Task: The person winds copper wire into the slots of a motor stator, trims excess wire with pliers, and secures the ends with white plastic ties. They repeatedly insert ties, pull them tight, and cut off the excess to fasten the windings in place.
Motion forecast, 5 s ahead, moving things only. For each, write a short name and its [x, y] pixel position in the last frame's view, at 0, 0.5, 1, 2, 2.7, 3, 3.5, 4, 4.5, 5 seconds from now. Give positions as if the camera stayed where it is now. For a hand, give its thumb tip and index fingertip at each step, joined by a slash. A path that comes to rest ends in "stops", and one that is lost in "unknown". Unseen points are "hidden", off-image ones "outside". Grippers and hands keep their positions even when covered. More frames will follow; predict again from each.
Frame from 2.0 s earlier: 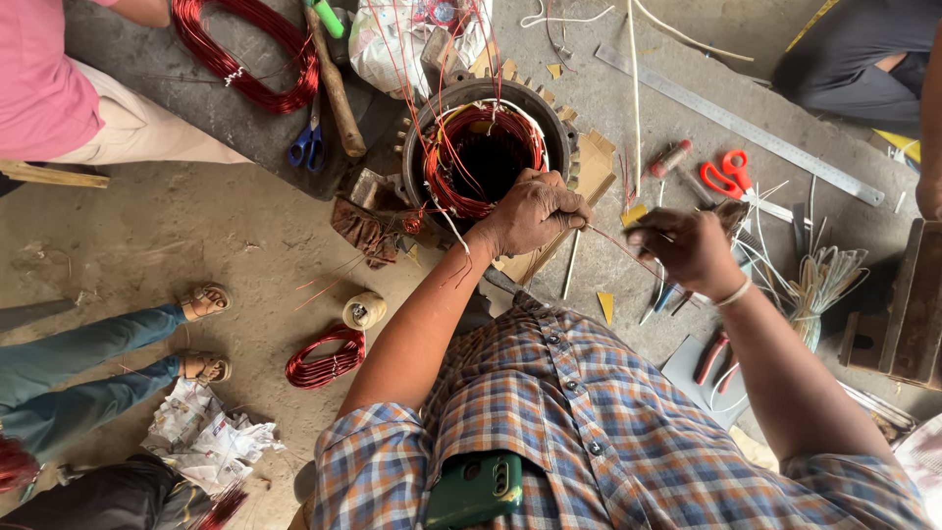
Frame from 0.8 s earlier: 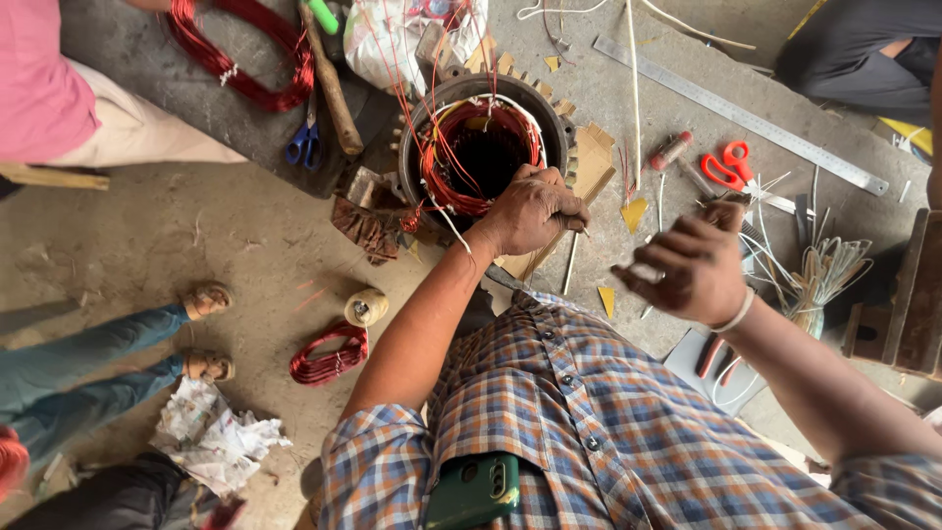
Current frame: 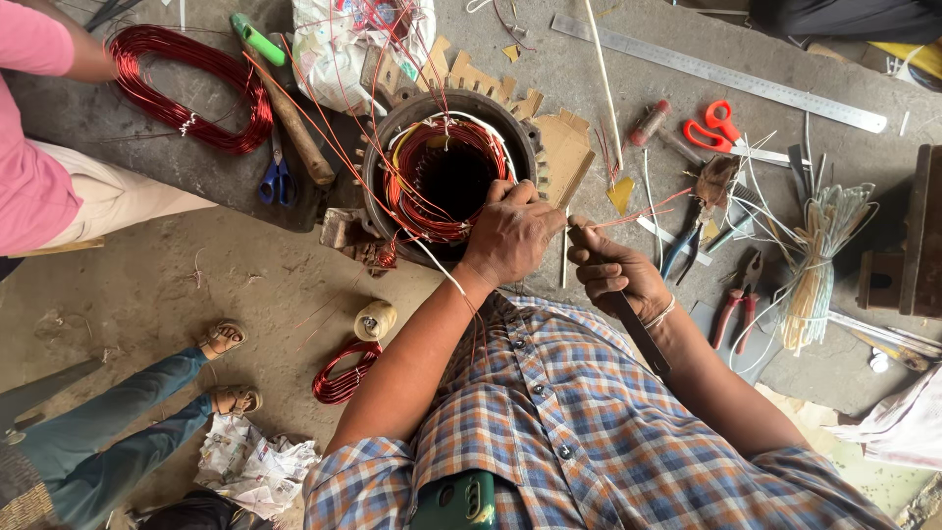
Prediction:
flat metal scraping blade with yellow end: [627, 312] [626, 304] [666, 314] [606, 221] [628, 241] [638, 244] [676, 201] [651, 240] [630, 274] [626, 298]
copper lead wire with long white sleeve: [580, 225] [577, 230] [544, 202] [566, 222] [575, 231] [575, 231] [578, 238] [570, 238] [583, 220] [581, 220]
left hand: [549, 225]/[557, 225] [566, 229]/[561, 221] [537, 204]/[544, 186] [555, 217]/[550, 224] [562, 221]/[562, 222] [566, 222]/[563, 220] [569, 232]/[567, 228] [566, 236]/[566, 234] [575, 220]/[565, 220] [574, 221]/[562, 219]
right hand: [592, 227]/[581, 231] [618, 271]/[601, 251] [622, 245]/[608, 224] [585, 247]/[569, 207] [600, 265]/[584, 236] [612, 266]/[606, 252] [589, 242]/[588, 232] [595, 283]/[625, 276] [609, 257]/[591, 220] [601, 224]/[592, 228]

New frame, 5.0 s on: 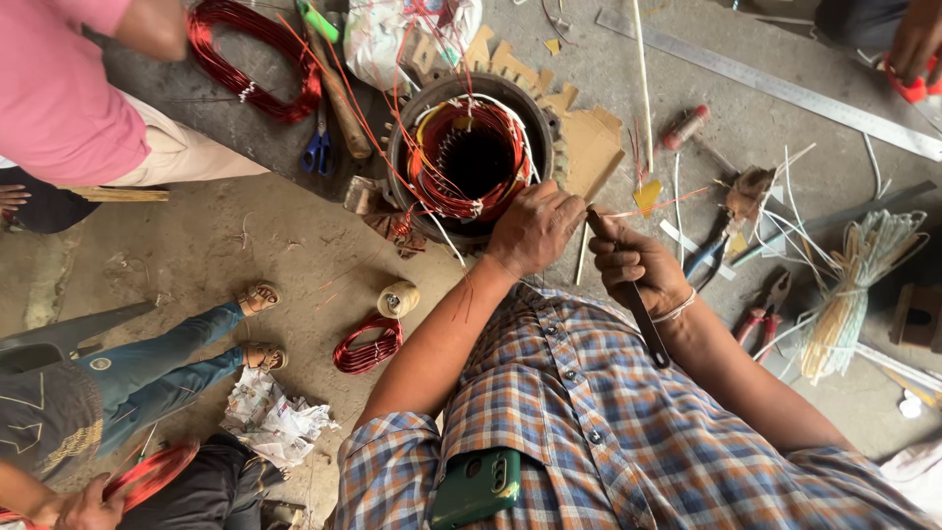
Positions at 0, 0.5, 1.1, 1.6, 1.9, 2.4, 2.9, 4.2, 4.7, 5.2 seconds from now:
flat metal scraping blade with yellow end: [633, 297] [635, 240] [669, 245] [708, 193] [691, 218] [671, 247] [657, 268] stops
long white insulating sleeve: [643, 77] [643, 77] [643, 77] [643, 77] [643, 77] [643, 77] [643, 77] [643, 77] [649, 59] [659, 108]
copper lead wire with long white sleeve: [595, 213] [589, 207] [587, 213] [593, 228] [580, 229] [559, 231] [582, 212] [558, 214] stops
left hand: [585, 213]/[574, 209] [573, 207]/[569, 211] [574, 207]/[571, 216] [581, 220]/[572, 220] [577, 224]/[575, 221] [534, 224]/[558, 210] [555, 199]/[575, 191] [537, 314]/[542, 304] [539, 314]/[544, 304] [610, 258]/[611, 240]
right hand: [616, 221]/[607, 224] [612, 249]/[606, 203] [641, 252]/[636, 240] [594, 242]/[614, 222] [593, 256]/[606, 246] [684, 247]/[686, 241] [737, 240]/[746, 221] [848, 202]/[853, 196] [641, 117]/[650, 113] [615, 245]/[612, 249]

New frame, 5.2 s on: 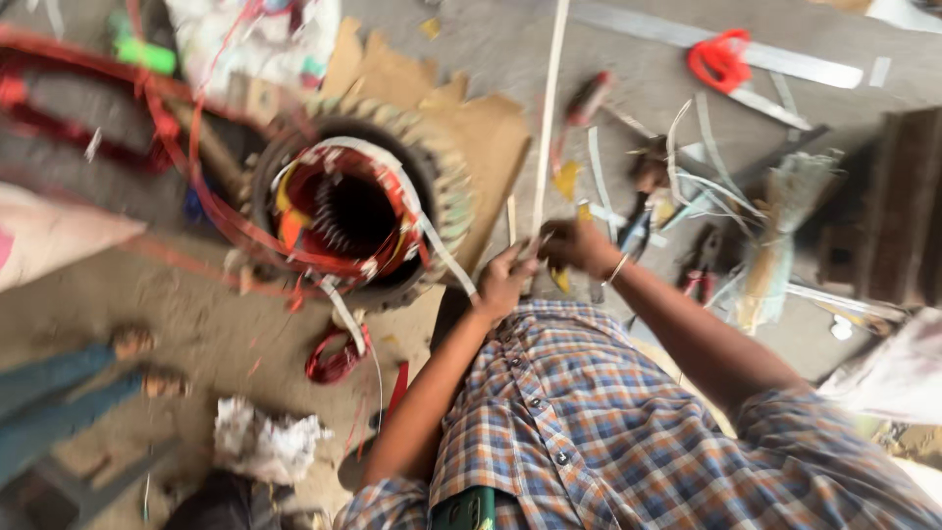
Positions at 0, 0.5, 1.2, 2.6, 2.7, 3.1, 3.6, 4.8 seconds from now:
red-handled scissors: [733, 79] [725, 87] [634, 255] [584, 308] [573, 304] [578, 313] [572, 271] hidden
long white insulating sleeve: [551, 103] [541, 111] [538, 171] [560, 180] [567, 178] [550, 176] [534, 107] [534, 107]
short white sleeve piece: hidden hidden hidden hidden hidden [534, 268] hidden [128, 258]
left hand: [539, 257]/[538, 234] [510, 284]/[513, 279] [526, 271]/[529, 266] [539, 264]/[512, 249] [544, 268]/[515, 255] [538, 282]/[520, 265] [453, 297]/[462, 293] [152, 279]/[150, 259]
right hand: [543, 240]/[542, 242] [699, 22]/[724, 20] [613, 297]/[603, 263] [593, 338]/[577, 309] [579, 332]/[565, 307] [584, 344]/[570, 324] [572, 284]/[577, 268] [198, 313]/[188, 304]

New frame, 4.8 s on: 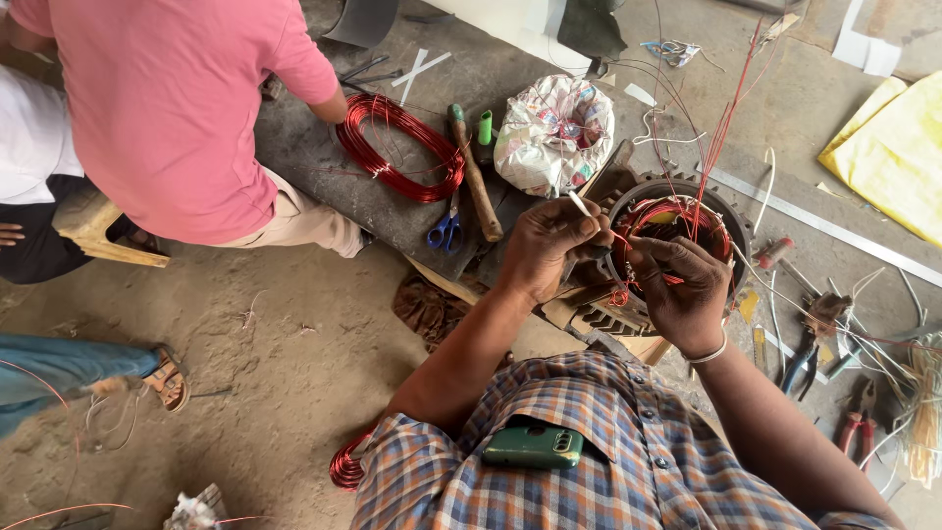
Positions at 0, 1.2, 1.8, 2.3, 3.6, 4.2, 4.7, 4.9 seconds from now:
short white sleeve piece: [580, 205] [612, 229] [622, 256] [646, 282] [742, 316] [720, 322] stops
copper lead wire with long white sleeve: [765, 283] [765, 283] [765, 283] hidden [758, 305] [736, 319] stops
red enamelled copper lead wire: [618, 237] [645, 257] [598, 240] [664, 279] [760, 339] [720, 347] stops
left hand: [590, 223]/[594, 210] [632, 244]/[630, 232] [640, 265]/[637, 259] [666, 287]/[668, 269] [699, 322]/[717, 321] [714, 334]/[719, 333] [716, 341]/[707, 332] [713, 340]/[704, 335]
right hand: [634, 251]/[634, 241] [640, 286]/[649, 255] [634, 290]/[634, 269] [666, 298]/[658, 258] [761, 352]/[746, 345] [723, 363]/[719, 356] [716, 355]/[709, 352] [716, 355]/[710, 353]

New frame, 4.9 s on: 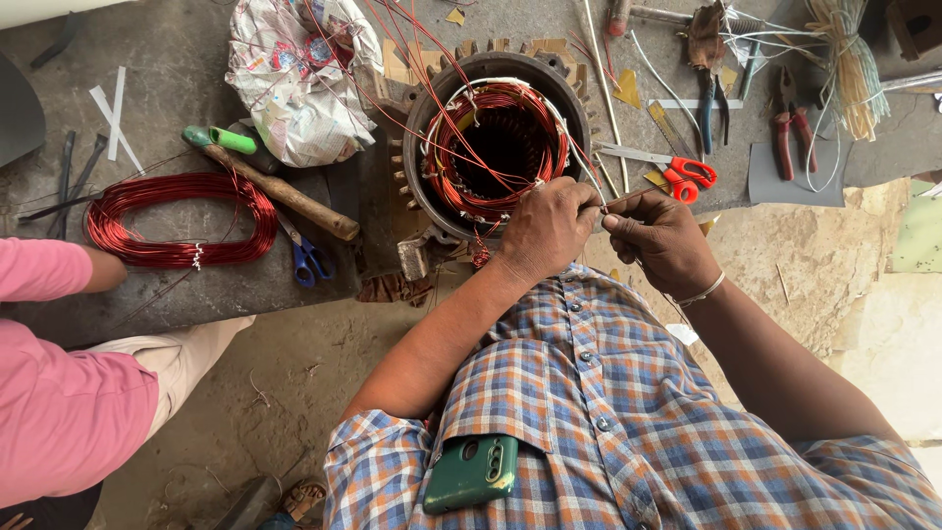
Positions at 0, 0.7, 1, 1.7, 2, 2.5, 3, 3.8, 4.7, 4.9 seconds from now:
copper lead wire with long white sleeve: [598, 185] [596, 178] [593, 174] [598, 188] [598, 190] [598, 185] [606, 204] [601, 200] [605, 206] [608, 208]
red enamelled copper lead wire: [605, 211] [600, 203] [598, 200] [602, 204] [601, 205] [602, 195] [610, 220] [603, 204] [623, 201] [610, 204]
right hand: [612, 218]/[607, 215] [611, 199]/[604, 214] [610, 198]/[601, 213] [606, 221]/[598, 215] [601, 220]/[596, 217] [601, 204]/[596, 211] [616, 222]/[618, 202] [610, 202]/[602, 213] [658, 208]/[673, 193] [620, 200]/[618, 197]

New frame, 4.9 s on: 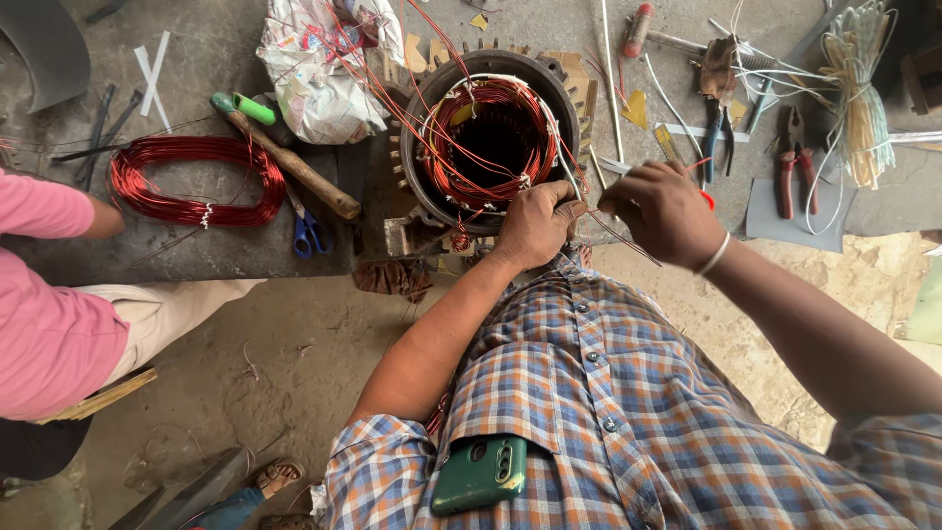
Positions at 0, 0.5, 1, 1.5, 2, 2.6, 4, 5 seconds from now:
red enamelled copper lead wire: [596, 211] [589, 208] [591, 214] [597, 214] [600, 215] [600, 212] [620, 214] [591, 208]
right hand: [605, 207]/[604, 205] [595, 217]/[588, 203] [599, 218]/[595, 233] [611, 222]/[607, 207] [616, 212]/[610, 225] [612, 218]/[611, 204] [656, 232]/[664, 226] [615, 224]/[597, 207]

